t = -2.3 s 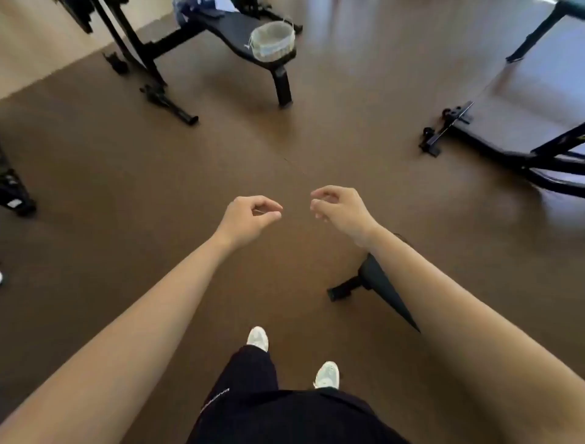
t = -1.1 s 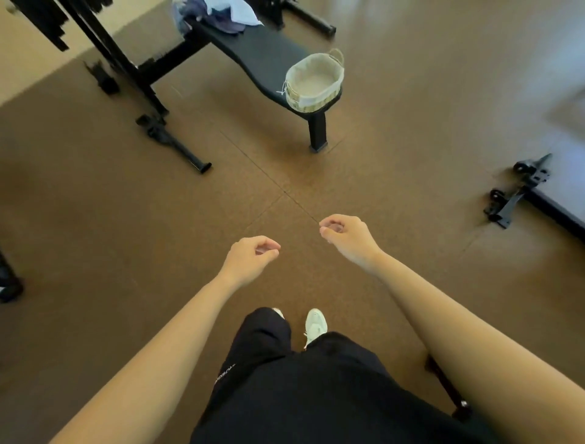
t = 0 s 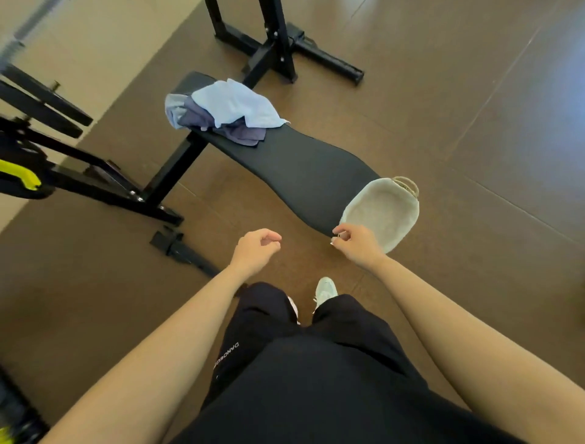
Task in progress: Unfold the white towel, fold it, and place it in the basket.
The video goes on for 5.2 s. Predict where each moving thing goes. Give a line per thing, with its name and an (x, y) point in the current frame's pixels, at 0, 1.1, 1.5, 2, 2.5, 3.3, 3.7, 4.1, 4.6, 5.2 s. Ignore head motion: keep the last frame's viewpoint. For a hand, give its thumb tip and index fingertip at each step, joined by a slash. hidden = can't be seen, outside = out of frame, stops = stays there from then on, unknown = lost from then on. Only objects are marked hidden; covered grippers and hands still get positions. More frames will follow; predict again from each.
white towel: (238, 103) (238, 110) (231, 97) (297, 115) (310, 122) (293, 168) (297, 171) (301, 175) (298, 167) (312, 180)
left hand: (278, 246)/(280, 242) (236, 104)/(224, 104) (235, 98)/(233, 96) (234, 63)/(235, 63) (253, 106)/(255, 106) (268, 171)/(277, 165) (248, 151)/(250, 147) (239, 147)/(234, 146) (243, 130)/(247, 130) (302, 136)/(299, 136)
right hand: (334, 238)/(333, 234) (231, 98)/(237, 86) (231, 98)/(230, 96) (310, 96)/(314, 97) (329, 158)/(329, 157) (308, 200)/(327, 187) (289, 178)/(303, 171) (254, 158)/(263, 150) (251, 138)/(248, 142) (285, 175)/(283, 178)

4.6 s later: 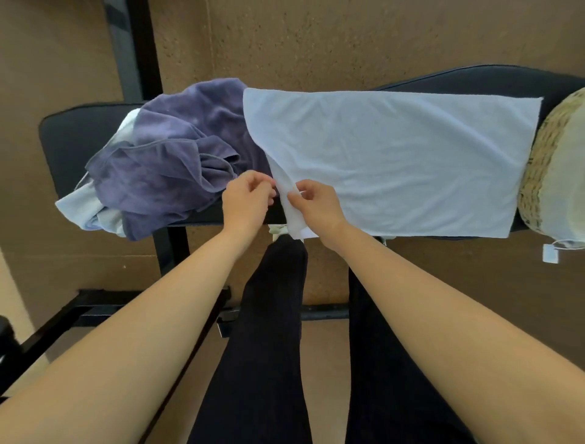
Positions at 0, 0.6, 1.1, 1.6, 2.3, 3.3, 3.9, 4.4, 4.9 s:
white towel: (388, 163) (447, 165) (487, 176) (470, 155) (443, 174) (472, 146) (461, 151) (498, 157) (483, 165)
left hand: (268, 189)/(277, 184) (395, 116)/(390, 118) (554, 126)/(544, 122) (442, 168)/(434, 157) (376, 224)/(368, 227) (411, 121)/(390, 103) (427, 154)/(418, 136) (507, 212)/(509, 176) (464, 197)/(467, 157)
right hand: (290, 190)/(289, 197) (410, 215)/(406, 220) (516, 230)/(502, 240) (504, 218)/(508, 225) (484, 244)/(483, 245) (515, 167)/(542, 150) (440, 178)/(443, 151) (505, 166)/(505, 151) (492, 183)/(516, 152)

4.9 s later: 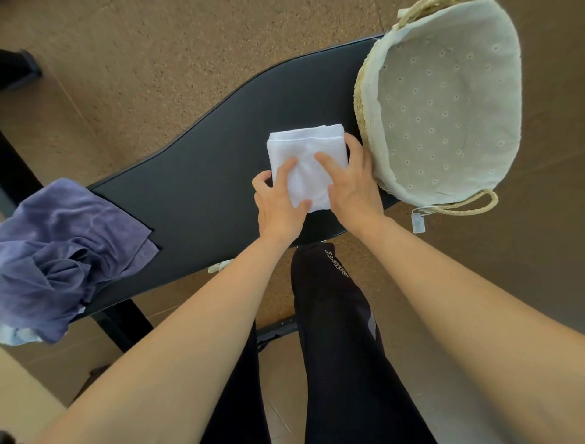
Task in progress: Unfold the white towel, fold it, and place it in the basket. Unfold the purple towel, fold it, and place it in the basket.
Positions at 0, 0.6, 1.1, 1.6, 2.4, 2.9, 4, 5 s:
white towel: (307, 165) (287, 167) (279, 184) (285, 202) (440, 109) (426, 79) (408, 66) (430, 73)
left hand: (308, 200)/(292, 162) (262, 184)/(255, 173) (236, 196)/(248, 179) (271, 221)/(264, 213) (441, 132)/(403, 109) (407, 93)/(375, 48) (380, 111)/(370, 56) (108, 268)/(105, 257)
right hand: (322, 179)/(327, 143) (312, 170)/(312, 162) (303, 174)/(297, 157) (297, 207)/(300, 185) (474, 93)/(454, 75) (430, 75)/(430, 77) (393, 91)/(414, 57) (178, 256)/(180, 244)

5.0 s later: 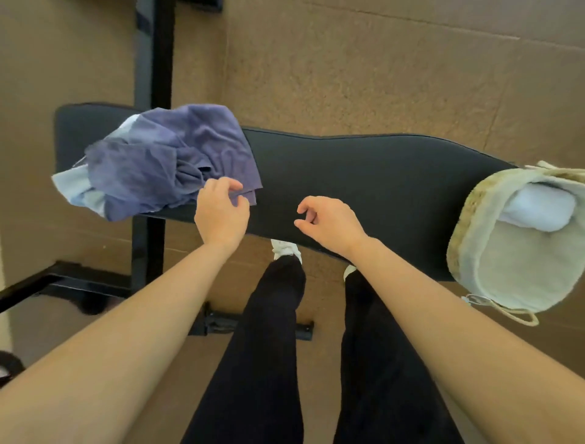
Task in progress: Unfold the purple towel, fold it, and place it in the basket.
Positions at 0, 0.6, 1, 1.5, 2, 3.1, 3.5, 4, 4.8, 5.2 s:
purple towel: (144, 176) (146, 169) (148, 172) (208, 141) (307, 150) (356, 167) (374, 175) (370, 160) (343, 130) (326, 190)
left hand: (238, 197)/(240, 187) (155, 174)/(150, 169) (165, 176)/(146, 168) (150, 151)/(112, 103) (256, 180)/(254, 181) (324, 191)/(323, 177) (325, 179)/(321, 164) (361, 201)/(358, 203) (226, 174)/(246, 160) (241, 228)/(246, 220)
right hand: (298, 221)/(300, 213) (166, 188)/(166, 164) (182, 203)/(183, 178) (186, 164)/(194, 171) (303, 110)/(290, 107) (394, 159)/(365, 172) (462, 165)/(427, 171) (489, 168)/(443, 162) (466, 201)/(455, 203) (410, 276)/(395, 277)

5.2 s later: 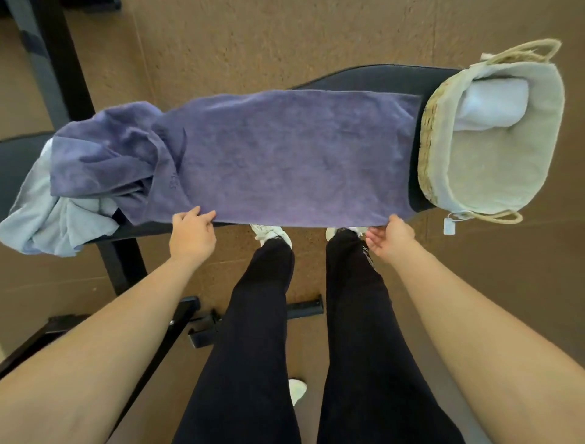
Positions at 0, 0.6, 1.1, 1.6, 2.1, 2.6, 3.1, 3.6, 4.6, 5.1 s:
purple towel: (288, 160) (274, 160) (247, 164) (236, 187) (249, 165) (325, 155) (347, 154) (342, 157) (342, 154) (338, 140)
left hand: (208, 222)/(211, 213) (170, 206)/(144, 202) (152, 221)/(151, 220) (155, 220)/(156, 202) (200, 224)/(188, 221) (336, 239)/(333, 230) (401, 238)/(395, 222) (295, 200)/(266, 194) (267, 188)/(274, 185) (261, 142)/(256, 136)
right hand: (392, 217)/(378, 224) (271, 182)/(269, 155) (235, 156)/(234, 147) (166, 146)/(165, 147) (215, 78)/(208, 82) (391, 87)/(369, 77) (427, 97)/(417, 84) (386, 199)/(413, 192) (409, 193)/(407, 186) (400, 139)/(411, 122)

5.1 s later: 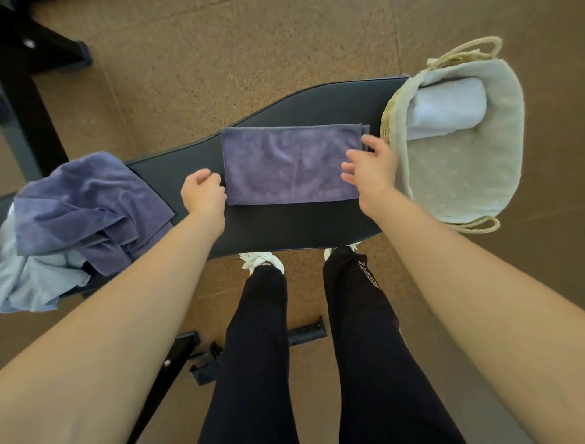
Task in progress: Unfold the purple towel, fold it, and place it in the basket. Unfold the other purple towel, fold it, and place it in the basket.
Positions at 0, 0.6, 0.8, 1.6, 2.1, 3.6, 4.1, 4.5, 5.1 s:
purple towel: (292, 165) (293, 186) (304, 184) (329, 178) (339, 181) (482, 143) (467, 140) (465, 142) (477, 139)
left hand: (215, 176)/(211, 171) (241, 207)/(235, 196) (270, 211)/(258, 182) (321, 206)/(301, 178) (325, 205)/(319, 183) (436, 158)/(441, 133) (412, 164)/(416, 142) (413, 159)/(420, 136) (346, 187)/(350, 179)
right hand: (355, 155)/(366, 136) (332, 206)/(333, 184) (313, 193)/(310, 185) (336, 199)/(331, 174) (334, 168)/(327, 169) (475, 155)/(473, 142) (455, 156)/(484, 127) (453, 167)/(460, 130) (400, 168)/(402, 153)

